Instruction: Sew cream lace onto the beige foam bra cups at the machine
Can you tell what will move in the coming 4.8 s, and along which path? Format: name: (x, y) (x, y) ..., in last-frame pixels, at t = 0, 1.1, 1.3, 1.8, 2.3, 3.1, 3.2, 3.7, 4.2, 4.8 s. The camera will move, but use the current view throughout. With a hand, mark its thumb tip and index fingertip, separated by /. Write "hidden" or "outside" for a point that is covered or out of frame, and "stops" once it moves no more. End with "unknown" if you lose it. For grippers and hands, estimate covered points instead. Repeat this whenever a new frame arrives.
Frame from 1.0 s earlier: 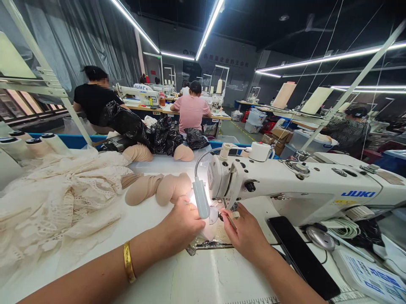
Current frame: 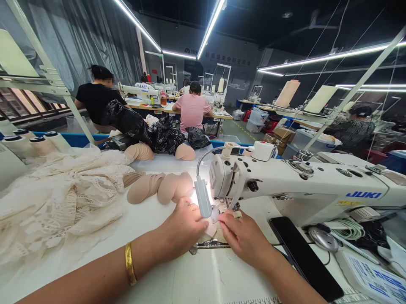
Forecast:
beige foam bra cup with lace: (213, 228) (203, 227) hidden hidden hidden hidden hidden hidden hidden hidden
cream lace piece: hidden hidden hidden (79, 245) outside (172, 266) (176, 265) (180, 260) (186, 275) (169, 235)
beige foam bra cup: hidden hidden hidden hidden hidden (144, 194) (150, 191) (139, 210) (180, 275) (164, 226)
right hand: (235, 223)/(229, 227) (229, 226)/(222, 228) (228, 231)/(222, 228) (204, 262)/(200, 269) (188, 301)/(195, 299) (201, 231)/(202, 242) (203, 229)/(202, 240) (215, 230)/(209, 238) (212, 288)/(209, 262) (208, 255)/(192, 257)

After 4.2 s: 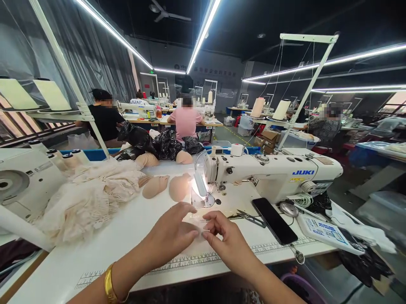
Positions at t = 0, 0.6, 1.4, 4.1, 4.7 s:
cream lace piece: (197, 230) (185, 205) (192, 203) (205, 214) (185, 215)
beige foam bra cup: (193, 228) (182, 199) (199, 209) (205, 212) (195, 216)
left hand: (204, 232)/(205, 217) (183, 212)/(182, 221) (202, 217)/(202, 225) (209, 201)/(210, 205) (209, 241)/(215, 230)
right hand: (214, 234)/(211, 222) (210, 213)/(201, 211) (217, 214)/(212, 224) (224, 209)/(218, 210) (210, 213)/(209, 203)

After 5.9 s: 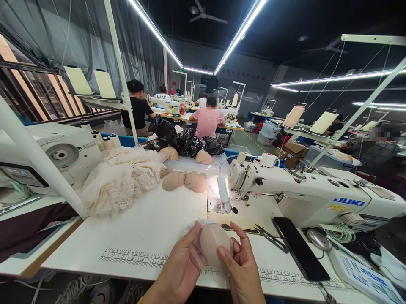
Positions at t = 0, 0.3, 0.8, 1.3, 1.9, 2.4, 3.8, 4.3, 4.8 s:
cream lace piece: (203, 243) (206, 244) (208, 243) (210, 242) (222, 243) (228, 239) (225, 226) (226, 220) (226, 218)
beige foam bra cup: (214, 245) (214, 251) (218, 245) (219, 245) (221, 223) (226, 220) (223, 212) (225, 208) (227, 206)
left hand: (213, 222)/(215, 226) (221, 226)/(224, 227) (221, 222)/(226, 223) (225, 223)/(227, 226) (213, 240)/(220, 249) (213, 230)/(220, 236) unknown
right hand: (231, 245)/(239, 223) (234, 249)/(229, 231) (238, 242)/(237, 224) (236, 241)/(239, 224) (235, 218)/(232, 226) (243, 214)/(234, 219) (246, 217)/(235, 219) (251, 213)/(242, 214) (250, 207)/(243, 207)

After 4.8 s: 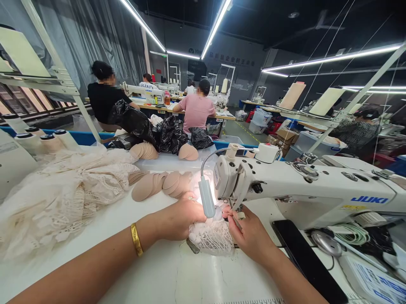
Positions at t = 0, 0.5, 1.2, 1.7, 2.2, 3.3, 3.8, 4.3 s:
cream lace piece: (212, 235) (211, 216) (212, 218) (203, 206) (203, 207) (205, 212) (211, 220) (209, 220)
beige foam bra cup: (212, 218) (206, 218) (209, 228) (206, 219) (206, 220) (208, 224) (213, 230) (211, 230)
left hand: (206, 228)/(216, 231) (208, 249)/(211, 231) (195, 227)/(205, 234) (198, 218)/(207, 224) (201, 217)/(213, 224) (203, 222)/(215, 225) (209, 226)/(209, 230) (213, 234)/(208, 239)
right hand: (241, 217)/(232, 218) (229, 231)/(226, 235) (234, 223)/(229, 232) (233, 223)/(224, 219) (234, 223)/(228, 223) (238, 217)/(235, 217) (235, 223)/(230, 222) (231, 231)/(225, 238)

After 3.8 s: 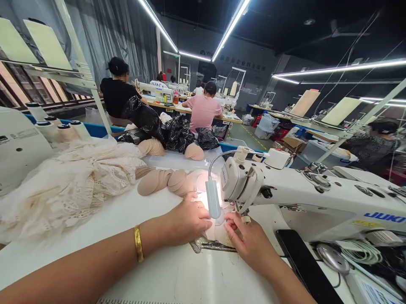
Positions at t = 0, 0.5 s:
left hand: (212, 226)/(212, 230) (215, 234)/(210, 238)
right hand: (238, 226)/(233, 223) (233, 233)/(227, 239)

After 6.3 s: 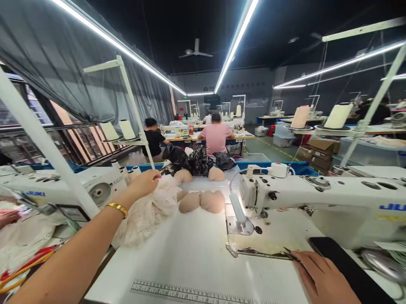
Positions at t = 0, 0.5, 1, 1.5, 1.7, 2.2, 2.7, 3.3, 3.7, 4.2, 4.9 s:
metal thread snips: (293, 256) (302, 238) (288, 264) (243, 268) (238, 268) (290, 262) (299, 274) stops
cream lace piece: hidden hidden hidden (226, 284) (224, 286) (186, 216) (172, 213) (203, 239) (215, 267) (217, 282) (219, 279)
right hand: (310, 265)/(303, 256) (308, 252)/(303, 247) (301, 266)/(291, 267) (257, 271)/(257, 280) (254, 272)/(253, 279) (304, 267)/(301, 263) (262, 269)/(256, 262) (231, 251)/(238, 225) (239, 263)/(241, 249) (251, 257)/(249, 266) (248, 265)/(246, 268)

